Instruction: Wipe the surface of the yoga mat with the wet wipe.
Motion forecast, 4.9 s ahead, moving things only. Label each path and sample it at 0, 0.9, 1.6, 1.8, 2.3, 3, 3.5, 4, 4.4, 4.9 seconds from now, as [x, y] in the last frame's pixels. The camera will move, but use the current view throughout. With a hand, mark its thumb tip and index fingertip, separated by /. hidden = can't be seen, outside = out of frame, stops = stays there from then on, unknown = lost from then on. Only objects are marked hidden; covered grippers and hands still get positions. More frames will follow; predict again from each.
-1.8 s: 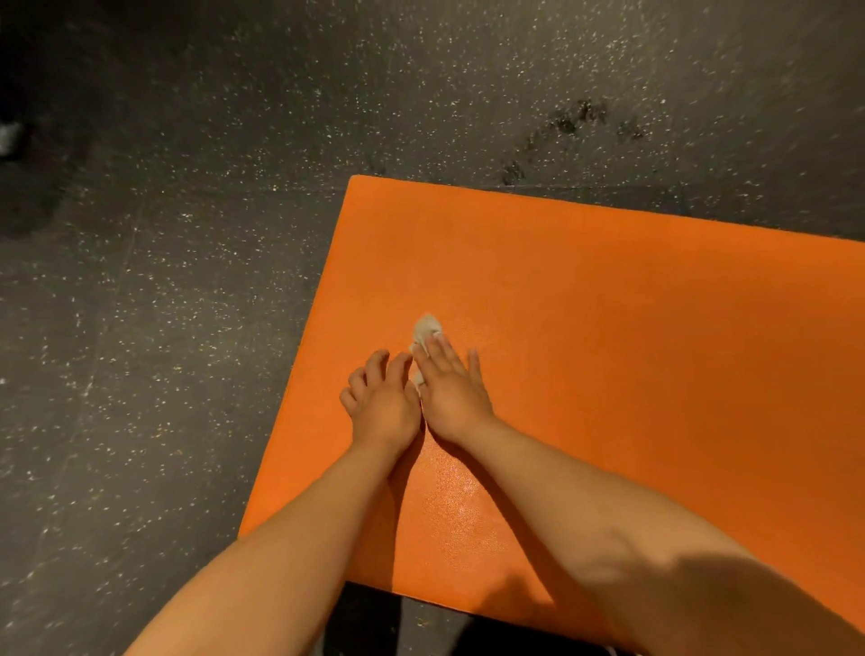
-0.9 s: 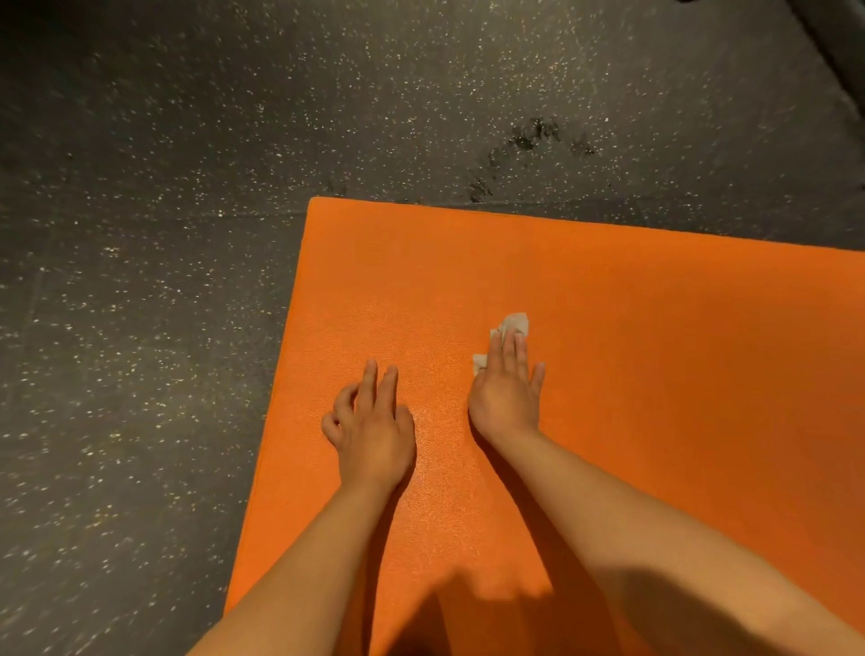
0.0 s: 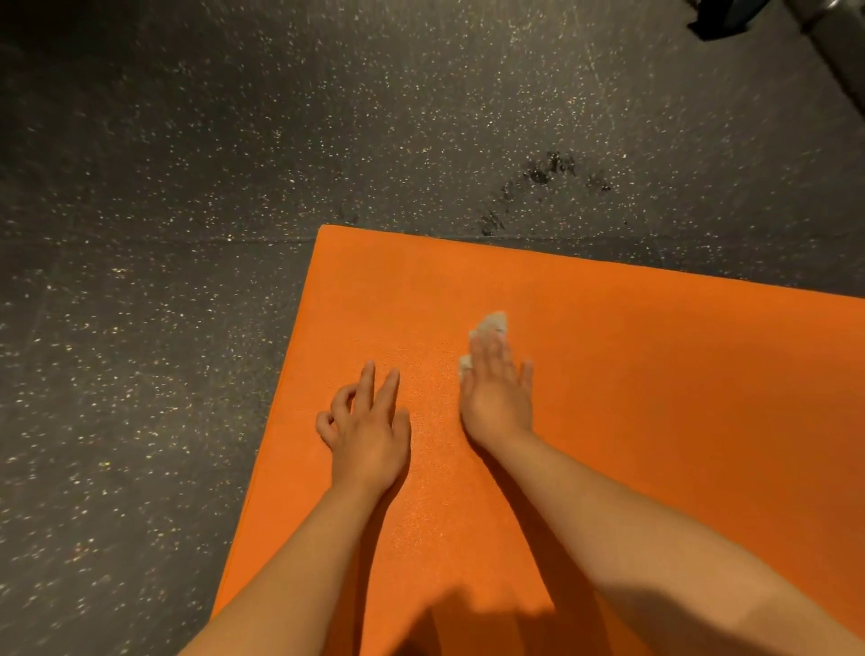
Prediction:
white wet wipe: [488, 329] [435, 301] [545, 264] [487, 244] [475, 231] [435, 317] [404, 315] [582, 270] outside [745, 41]
orange yoga mat: [608, 446] [608, 446] [608, 446] [608, 446] [608, 446] [608, 446] [590, 383] [859, 422] outside outside
left hand: [400, 406]/[389, 370] [414, 355]/[402, 326] [423, 313]/[407, 285] [422, 310]/[407, 280] [423, 307]/[407, 276] [378, 344]/[331, 316] [327, 338]/[338, 293] [543, 381]/[623, 224] [789, 338]/[845, 140] [648, 355]/[694, 195]
right hand: [472, 366]/[479, 329] [433, 339]/[428, 303] [524, 310]/[537, 263] [469, 296]/[477, 247] [460, 263]/[471, 234] [440, 353]/[426, 311] [411, 322]/[409, 286] [608, 280]/[590, 205] outside [769, 62]/outside

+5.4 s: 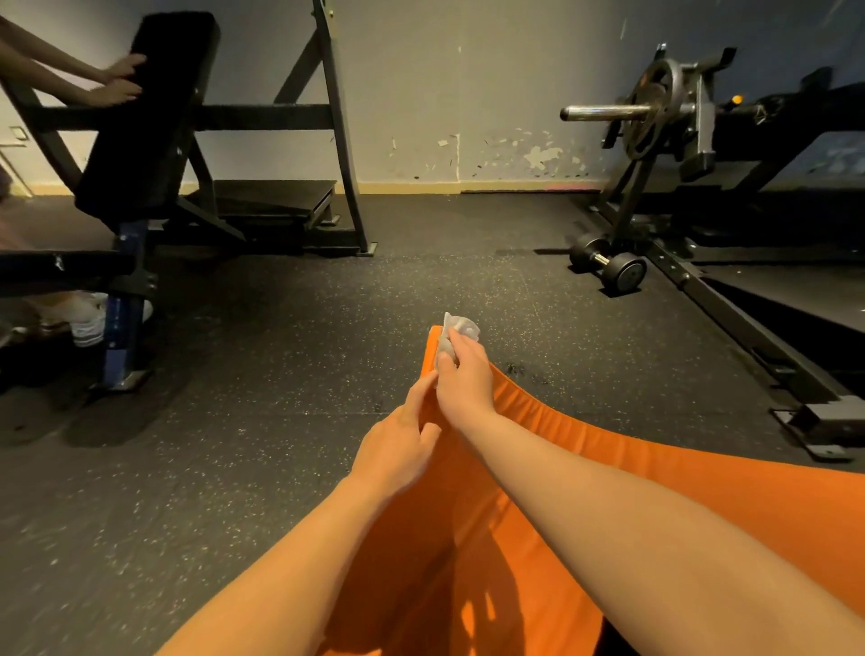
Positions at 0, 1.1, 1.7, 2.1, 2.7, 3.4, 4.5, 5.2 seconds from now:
white wet wipe: [457, 331] [468, 367] [447, 341] [446, 362] [444, 390] [455, 340] [424, 365] [437, 349]
orange yoga mat: [608, 460] [652, 480] [668, 477] [659, 468] [639, 463] [639, 460] [616, 467] [620, 458]
left hand: [433, 422]/[440, 365] [439, 428]/[450, 372] [437, 432]/[446, 376] [438, 435]/[448, 380] [428, 414]/[425, 365] [436, 421]/[424, 371] [414, 441]/[414, 389] [417, 436]/[422, 391]
right hand: [448, 358]/[452, 334] [470, 371]/[474, 350] [449, 349]/[448, 320] [456, 345]/[452, 327] [457, 374]/[464, 356] [450, 348]/[445, 341] [419, 390]/[409, 367] [442, 344]/[446, 328]

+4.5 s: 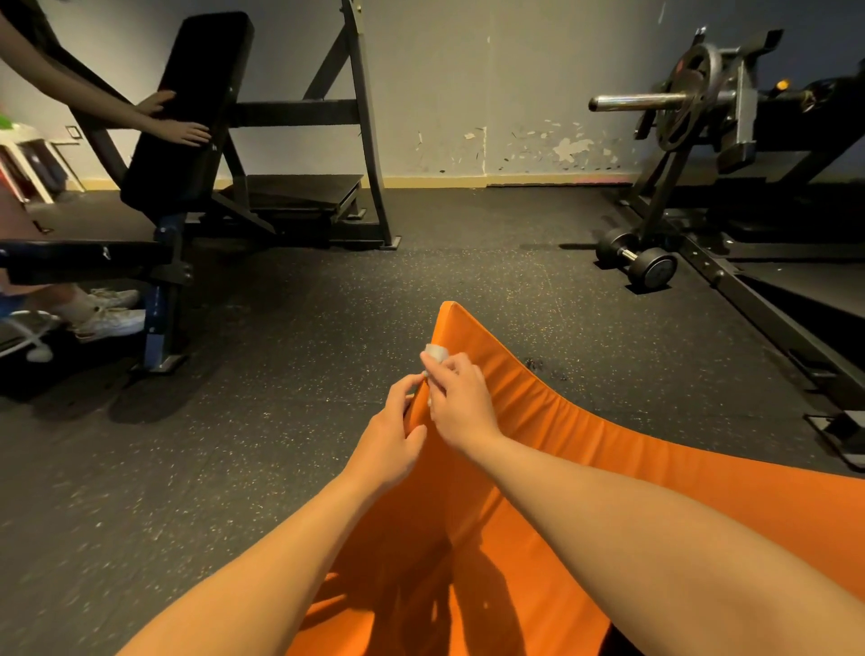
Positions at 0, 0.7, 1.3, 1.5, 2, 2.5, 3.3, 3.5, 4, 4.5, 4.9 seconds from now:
white wet wipe: [435, 354] [449, 339] [431, 380] [440, 392] [449, 373] [426, 389] [423, 422] [405, 399] [434, 375] [418, 392] [416, 391]
orange yoga mat: [622, 460] [626, 451] [625, 459] [617, 456] [623, 458] [616, 464] [576, 494] [573, 491] [587, 495] [597, 510] [581, 510]
left hand: [423, 427]/[425, 377] [427, 423]/[432, 379] [418, 416]/[422, 367] [416, 409]/[419, 364] [419, 412]/[419, 365] [411, 421]/[412, 371] [394, 457]/[396, 408] [386, 466]/[397, 402] [404, 452]/[407, 410] [404, 443]/[406, 401] [394, 455]/[399, 414]
right hand: [430, 378]/[421, 355] [454, 333]/[458, 319] [438, 379]/[436, 352] [451, 379]/[456, 360] [447, 372]/[447, 365] [432, 379]/[436, 361] [429, 417]/[434, 394] [412, 399]/[412, 372] [428, 401]/[424, 369] [415, 421]/[403, 388] [410, 420]/[402, 386]

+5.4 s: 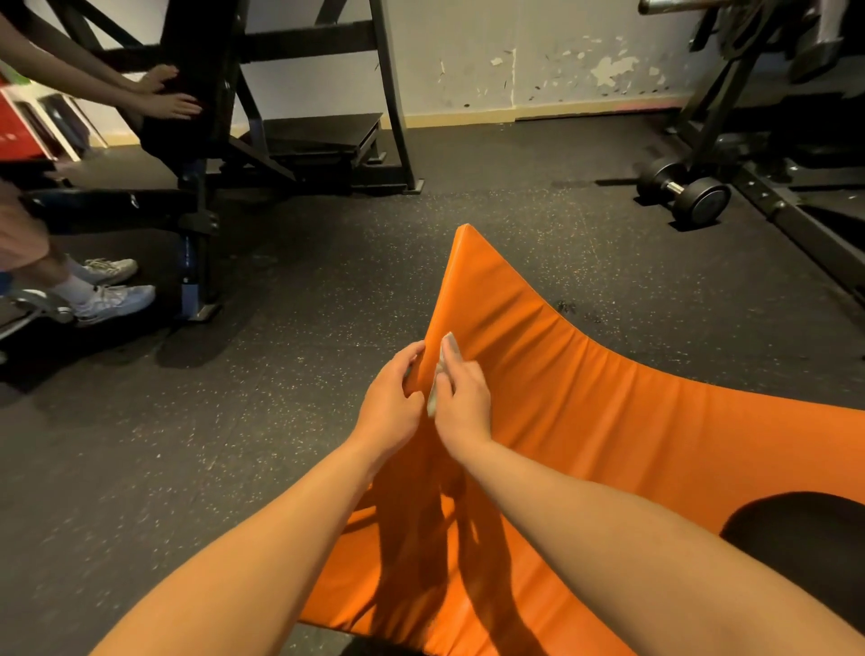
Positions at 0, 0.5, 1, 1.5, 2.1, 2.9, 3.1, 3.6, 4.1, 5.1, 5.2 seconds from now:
white wet wipe: [438, 375] [445, 367] [449, 393] [444, 400] [429, 364] [425, 380] [433, 356] [436, 383] [425, 358] [413, 386] [400, 394]
orange yoga mat: [615, 446] [609, 445] [604, 447] [604, 452] [614, 439] [614, 454] [616, 439] [616, 443] [619, 447] [599, 459] [594, 469]
left hand: [419, 392]/[424, 342] [413, 410]/[422, 356] [416, 392]/[416, 351] [410, 403]/[416, 355] [420, 392]/[420, 349] [416, 398]/[413, 363] [421, 404]/[418, 364] [410, 406]/[411, 358] [413, 415]/[418, 371] [383, 435]/[385, 391] [380, 433]/[380, 399]
right hand: [445, 375]/[448, 339] [447, 363]/[450, 339] [448, 382]/[456, 364] [442, 392]/[452, 366] [428, 355]/[426, 344] [421, 384]/[415, 367] [432, 350]/[431, 334] [440, 367]/[440, 354] [425, 356]/[424, 342] [416, 390]/[414, 367] [400, 411]/[395, 386]

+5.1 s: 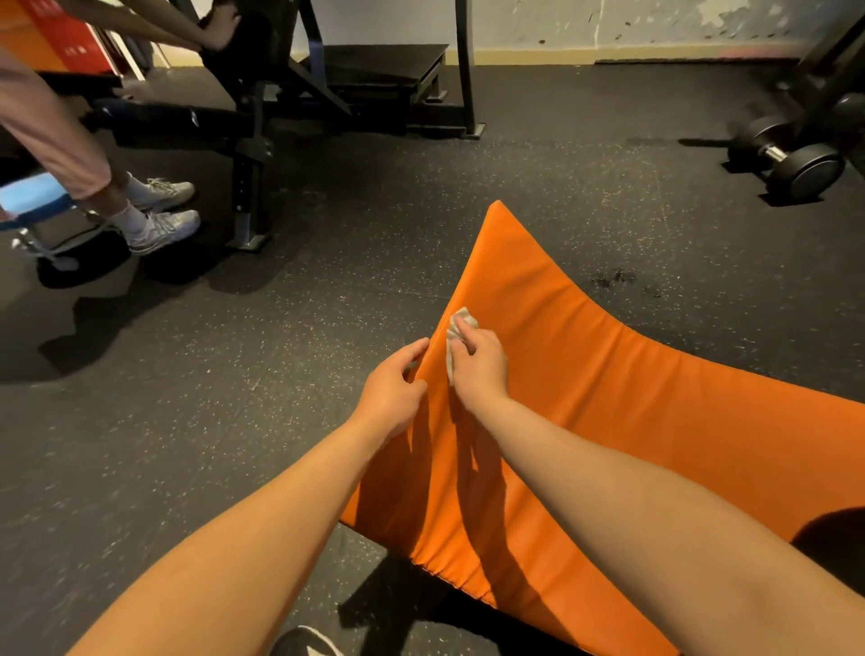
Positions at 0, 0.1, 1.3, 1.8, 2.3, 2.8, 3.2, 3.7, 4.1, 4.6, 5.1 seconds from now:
white wet wipe: [457, 334] [443, 341] [421, 393] [427, 395] [417, 401] [412, 411] [402, 420] [405, 410] [405, 395] [393, 414] [383, 430]
orange yoga mat: [649, 433] [641, 443] [639, 464] [640, 478] [646, 492] [640, 488] [646, 488] [644, 490] [650, 482] [637, 482] [622, 481]
left hand: [423, 378]/[429, 335] [420, 376]/[424, 343] [388, 454]/[399, 405] [397, 445]/[400, 405] [397, 448]/[406, 405] [396, 449]/[405, 394] [402, 450]/[403, 412] [393, 466]/[399, 423] [384, 476]/[392, 420] [370, 482]/[377, 440] [351, 503]/[362, 458]
right hand: [460, 339]/[460, 316] [441, 358]/[439, 333] [421, 427]/[407, 390] [427, 434]/[415, 389] [416, 433]/[403, 398] [419, 444]/[404, 405] [417, 443]/[400, 403] [419, 440]/[403, 411] [417, 427]/[401, 395] [401, 446]/[385, 409] [391, 456]/[376, 423]

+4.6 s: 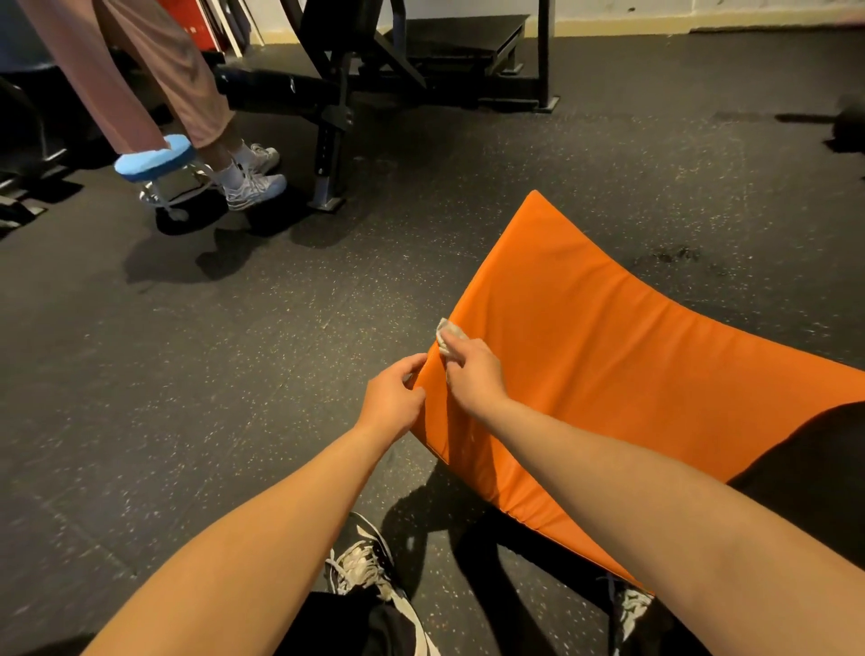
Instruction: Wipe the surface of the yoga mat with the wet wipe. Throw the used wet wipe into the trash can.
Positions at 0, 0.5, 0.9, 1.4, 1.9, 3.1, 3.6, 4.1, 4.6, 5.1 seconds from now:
white wet wipe: [447, 337] [437, 350] [417, 376] [404, 385] [515, 376] [832, 591] outside outside hidden hidden
orange yoga mat: [662, 406] [649, 404] [639, 403] [634, 403] [778, 521] stops
left hand: [424, 384]/[433, 353] [407, 400]/[419, 367] [394, 402]/[398, 369] [398, 397]/[402, 367] [483, 412]/[502, 389] [775, 571]/[800, 580] [843, 637]/[852, 634] outside unknown
right hand: [452, 363]/[441, 332] [442, 371]/[432, 344] [423, 396]/[411, 367] [414, 411]/[394, 391] [512, 392]/[507, 378] [847, 590]/outside outside outside unknown

